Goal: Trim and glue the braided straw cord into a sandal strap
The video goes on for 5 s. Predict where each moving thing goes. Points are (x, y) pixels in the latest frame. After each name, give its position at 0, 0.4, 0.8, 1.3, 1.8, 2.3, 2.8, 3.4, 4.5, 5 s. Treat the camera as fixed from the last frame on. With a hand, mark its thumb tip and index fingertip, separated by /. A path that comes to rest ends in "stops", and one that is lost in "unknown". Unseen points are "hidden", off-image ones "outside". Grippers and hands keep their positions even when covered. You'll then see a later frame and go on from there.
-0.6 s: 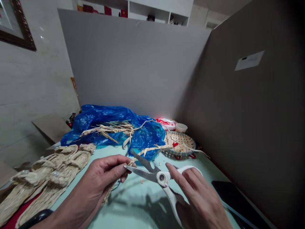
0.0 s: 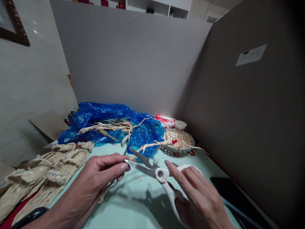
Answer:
braided straw cord: (131, 159) (130, 165) (130, 166) (130, 163) (132, 159) (129, 161) (133, 164) (128, 168) (132, 163) (122, 160)
left hand: (133, 163)/(135, 161) (133, 165)/(133, 174) (134, 165)/(134, 169) (131, 165)/(131, 163) (132, 163)/(132, 162) (130, 164)/(132, 165) (130, 168)/(132, 178) (128, 170)/(129, 185) (129, 160)/(130, 165) (118, 153)/(123, 159)
right hand: (182, 187)/(168, 163) (182, 184)/(167, 162) (179, 181)/(168, 162) (179, 183)/(167, 167) (163, 192)/(156, 183) (170, 192)/(162, 180) (184, 193)/(168, 167) (186, 186)/(168, 168) (170, 187)/(163, 171) (174, 190)/(163, 171)

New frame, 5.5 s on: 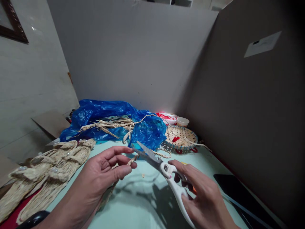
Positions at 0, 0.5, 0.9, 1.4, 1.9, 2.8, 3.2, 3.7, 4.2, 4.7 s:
white-handled scissors: (166, 170) (164, 178) (163, 180) (173, 163) (163, 169) (167, 168) (169, 165) (163, 172) (162, 172) (161, 175)
braided straw cord: (132, 161) (134, 162) (143, 159) (134, 162) (141, 172) (151, 200) (140, 167) (128, 155) (135, 161) (136, 166)
left hand: (136, 163)/(132, 151) (135, 167)/(128, 146) (135, 165)/(129, 147) (136, 165)/(132, 154) (137, 168)/(137, 171) (153, 201)/(150, 213) (138, 167)/(136, 173) (129, 155)/(128, 158) (135, 161)/(137, 170) (139, 168)/(138, 177)
right hand: (184, 190)/(170, 165) (186, 190)/(170, 168) (184, 191)/(170, 174) (175, 177)/(169, 167) (164, 185)/(161, 168) (165, 179)/(163, 167) (185, 185)/(176, 161) (185, 186)/(170, 161) (184, 185)/(169, 162) (180, 182)/(169, 163)

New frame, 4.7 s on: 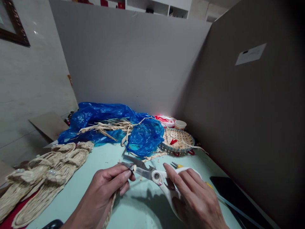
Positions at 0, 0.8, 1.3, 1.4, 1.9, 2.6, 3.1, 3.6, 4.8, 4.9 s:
white-handled scissors: (158, 177) (172, 163) (168, 167) (171, 164) (175, 161) (171, 166) (159, 179) stops
braided straw cord: (133, 168) (140, 167) (143, 172) (145, 176) (151, 193) (155, 202) (142, 158) (143, 158) (139, 158) (138, 158)
left hand: (137, 170)/(135, 179) (133, 168)/(135, 176) (134, 171)/(136, 178) (137, 180)/(141, 181) (146, 195)/(149, 195) (156, 206)/(155, 205) (137, 173)/(137, 173) (135, 174)/(133, 185) (135, 172)/(132, 170) (135, 173)/(133, 171)
right hand: (177, 184)/(166, 165) (167, 175)/(166, 166) (161, 185)/(160, 176) (162, 178)/(162, 174) (165, 179)/(168, 176) (158, 189)/(164, 175) (181, 195)/(167, 169) (184, 188)/(168, 163) (180, 183)/(167, 166) (181, 186)/(167, 164)

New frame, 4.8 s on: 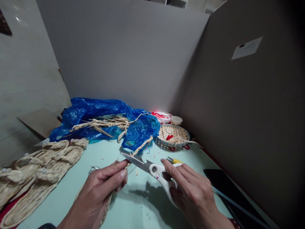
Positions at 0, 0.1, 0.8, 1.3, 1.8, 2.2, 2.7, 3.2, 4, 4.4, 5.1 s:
white-handled scissors: (156, 171) (155, 172) (165, 165) (168, 163) (169, 155) (173, 155) (159, 174) (160, 174) (166, 160) (170, 155) (147, 179)
braided straw cord: (134, 153) (133, 154) (132, 157) (135, 166) (152, 194) (154, 181) (133, 155) (136, 157) (133, 153) (129, 150) (122, 144)
left hand: (130, 168)/(128, 166) (130, 168)/(128, 166) (129, 167)/(129, 158) (130, 165)/(132, 170) (148, 200)/(142, 211) (155, 183)/(152, 192) (135, 158)/(132, 164) (137, 162)/(134, 162) (134, 157)/(131, 159) (122, 149)/(121, 157) (118, 144)/(115, 149)
right hand: (176, 177)/(162, 161) (176, 179)/(163, 159) (171, 175)/(165, 165) (161, 174)/(160, 163) (161, 171)/(163, 160) (164, 168)/(169, 155) (175, 185)/(165, 159) (177, 178)/(167, 156) (170, 174)/(164, 163) (172, 167)/(169, 157) (168, 181)/(156, 176)

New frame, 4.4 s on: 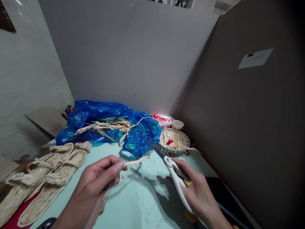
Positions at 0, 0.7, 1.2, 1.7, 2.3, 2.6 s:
white-handled scissors: (169, 163) (146, 185) stops
braided straw cord: (130, 163) (124, 158) (148, 211) (118, 168) (124, 171) (126, 172)
left hand: (123, 163)/(122, 170) (120, 158)/(117, 161) unknown
right hand: (170, 177)/(168, 165) (166, 190)/(155, 184) (161, 186)/(157, 175) (168, 166)/(164, 164) (157, 182)/(157, 172) (162, 195)/(160, 174)

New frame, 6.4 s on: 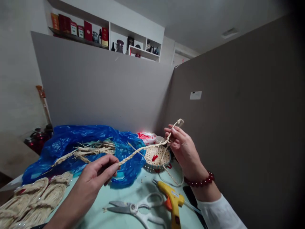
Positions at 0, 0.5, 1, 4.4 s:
braided straw cord: (131, 156) (133, 167) (132, 162) (129, 162)
left hand: (121, 162)/(118, 170) (122, 168)/(120, 169) (125, 167)/(122, 173) (127, 168)/(127, 169)
right hand: (171, 128)/(171, 126) (163, 138)/(161, 137) (147, 152)/(142, 153) unknown

